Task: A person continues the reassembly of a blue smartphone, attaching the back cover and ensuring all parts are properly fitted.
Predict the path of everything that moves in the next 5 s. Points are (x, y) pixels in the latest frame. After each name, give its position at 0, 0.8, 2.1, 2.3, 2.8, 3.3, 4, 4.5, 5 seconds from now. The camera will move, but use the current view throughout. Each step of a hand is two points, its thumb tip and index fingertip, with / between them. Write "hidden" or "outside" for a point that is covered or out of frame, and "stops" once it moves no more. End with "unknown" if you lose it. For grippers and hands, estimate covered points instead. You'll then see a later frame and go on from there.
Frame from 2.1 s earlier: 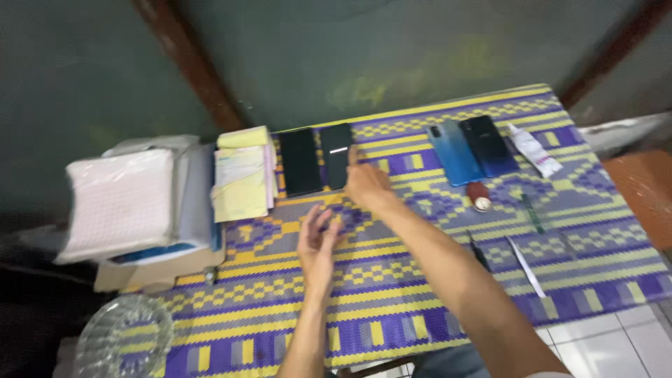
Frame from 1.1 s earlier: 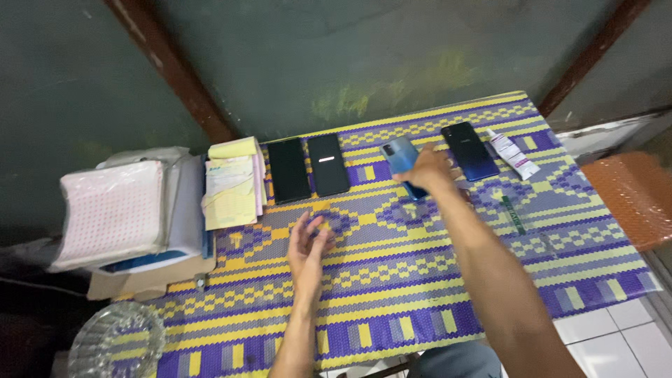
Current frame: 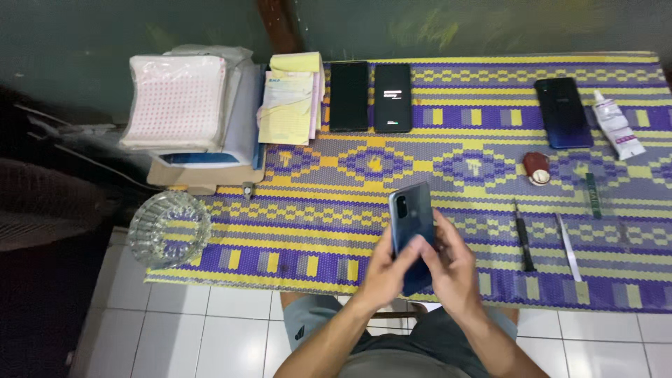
blue smartphone: (414, 235) (385, 240) (398, 218) (402, 216) (412, 212) (395, 239) (396, 255) (385, 239) (350, 225)
phone back cover: (414, 235) hidden hidden hidden hidden (398, 239) (398, 257) (394, 248) (460, 212)
left hand: (418, 245)/(421, 225) (397, 223)/(420, 230) (424, 227)/(369, 181) (429, 224)/(373, 182) (437, 225)/(384, 180) (399, 223)/(435, 238) (411, 240)/(429, 252) (394, 223)/(414, 235) (332, 213)/(384, 188)
right hand: (423, 249)/(432, 215) (354, 302)/(364, 265) (415, 273)/(414, 249) (414, 274)/(412, 248) (418, 269)/(410, 248) (437, 256)/(436, 236) (428, 248)/(416, 231) (416, 239)/(423, 224) (497, 212)/(485, 201)

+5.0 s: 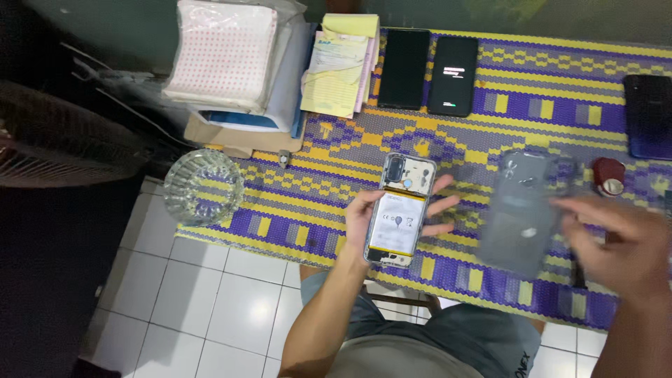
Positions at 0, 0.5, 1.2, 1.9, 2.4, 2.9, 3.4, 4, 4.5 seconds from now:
blue smartphone: (399, 211) (412, 226) (449, 234) (449, 227) (446, 227) (444, 239) stops
phone back cover: (522, 213) (469, 210) (501, 203) stops
black precision screwdriver: (579, 273) (579, 273) (579, 273) (598, 238) (606, 223) (478, 234) (480, 234) (481, 228) (509, 240)
left hand: (383, 195)/(439, 175) (384, 217)/(397, 230) (432, 230)/(457, 211) (462, 205)/(463, 182) (467, 216)/(456, 179) (451, 229)/(458, 192) (454, 224)/(461, 198) (455, 219)/(459, 199) (466, 244)/(473, 215)
right hand: (568, 220)/(555, 205) (464, 209)/(451, 210) (480, 197)/(480, 181) (557, 222)/(567, 219) (595, 236)/(595, 238) (473, 252)/(477, 233) (477, 247)/(478, 231) (482, 250)/(482, 228) (479, 259)/(480, 236)

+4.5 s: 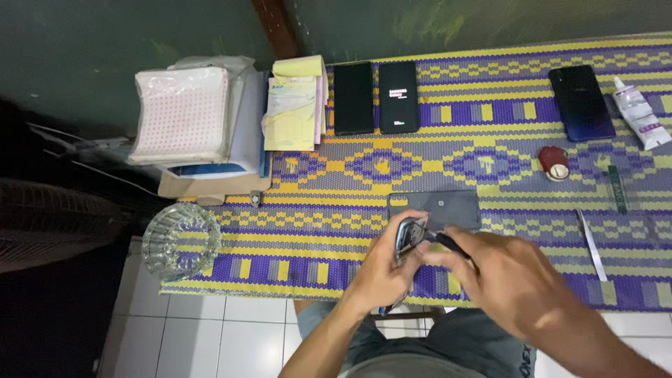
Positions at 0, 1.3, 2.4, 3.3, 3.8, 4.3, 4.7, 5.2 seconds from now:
blue smartphone: (404, 252) (413, 261) (416, 262) (416, 259) (396, 247) (398, 254) stops
black precision screwdriver: (447, 243) (455, 211) (463, 222) (483, 228) (481, 194) (484, 202) (444, 221) (438, 228)
left hand: (424, 251)/(426, 223) (421, 253)/(436, 211) (424, 254)/(437, 214) (428, 258)/(440, 211) (400, 236)/(412, 196) (409, 243)/(409, 210) (405, 257)/(414, 205) (420, 256)/(423, 203)
right hand: (438, 263)/(438, 240) (468, 218)/(465, 224) (461, 234)/(434, 204) (458, 235)/(440, 213) (480, 204)/(469, 199) (483, 213)/(455, 186) (461, 245)/(450, 220) (454, 245)/(442, 225)

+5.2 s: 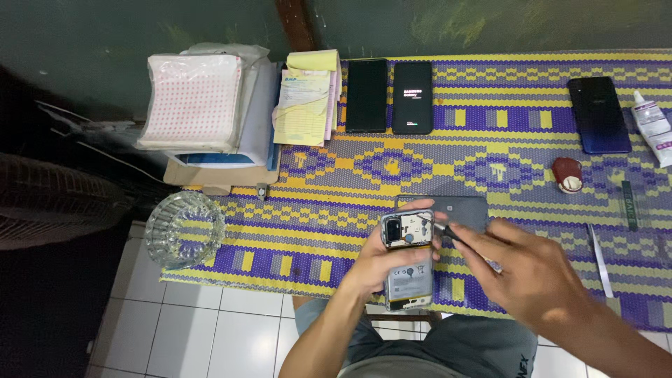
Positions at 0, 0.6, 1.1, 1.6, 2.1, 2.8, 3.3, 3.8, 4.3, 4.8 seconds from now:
blue smartphone: (408, 260) (411, 258) (419, 260) (421, 260) stops
black precision screwdriver: (453, 234) (452, 225) (459, 222) (463, 219) (466, 222) (479, 229) (471, 227) stops
left hand: (430, 260)/(435, 207) (431, 243)/(435, 206) (441, 247)/(443, 206) (446, 252)/(449, 208) (442, 249)/(447, 208) (438, 251)/(450, 211) (441, 263)/(452, 222) (440, 259)/(450, 215) stops
right hand: (464, 252)/(454, 231) (458, 243)/(451, 231) (471, 231)/(457, 230) (473, 227)/(481, 236) (471, 235)/(468, 239) (473, 239)/(457, 225) (487, 244)/(464, 236) (485, 238)/(485, 243) (482, 234)/(481, 249) (476, 236)/(465, 231)

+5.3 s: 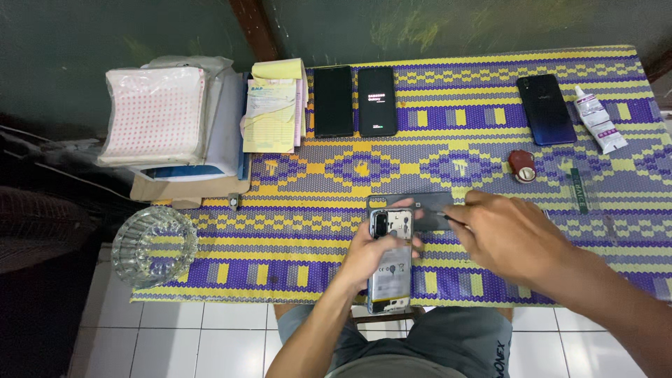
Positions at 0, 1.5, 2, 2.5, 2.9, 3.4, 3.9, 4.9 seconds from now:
blue smartphone: (390, 260) (403, 249) (393, 254) (392, 256) (394, 254) (395, 252) stops
left hand: (407, 247)/(413, 207) (422, 238)/(433, 205) (412, 247)/(419, 204) (410, 243)/(419, 216) (409, 244)/(419, 224) (416, 259)/(426, 221) (417, 253)/(416, 198) (409, 245)/(415, 197)
right hand: (455, 229)/(448, 222) (459, 222)/(450, 224) (453, 221)/(446, 225) (445, 226)/(461, 238) (445, 237)/(442, 221) (452, 233)/(445, 219) (453, 233)/(442, 214) (449, 218)/(455, 225)

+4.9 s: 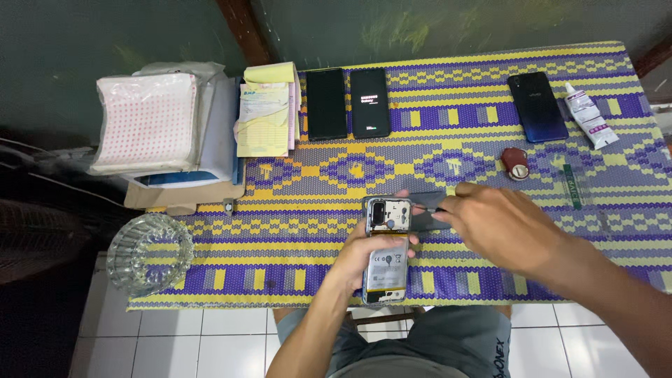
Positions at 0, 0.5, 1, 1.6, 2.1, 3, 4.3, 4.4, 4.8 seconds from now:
black precision screwdriver: (438, 211) (437, 211) (436, 210) (433, 214) (430, 212) (448, 218) (437, 221) (435, 223) (418, 218)
left hand: (404, 247)/(409, 199) (405, 248)/(409, 199) (405, 248)/(410, 199) (412, 253)/(408, 198) (414, 259)/(415, 210) (413, 257)/(413, 228) (400, 240)/(405, 203) stops
right hand: (443, 219)/(450, 225) (446, 217)/(442, 222) (446, 219)/(446, 227) (442, 225)/(423, 211) (447, 220)/(425, 219) (438, 228)/(421, 213) (433, 234)/(418, 212) (433, 234)/(418, 212) (428, 236)/(415, 213)

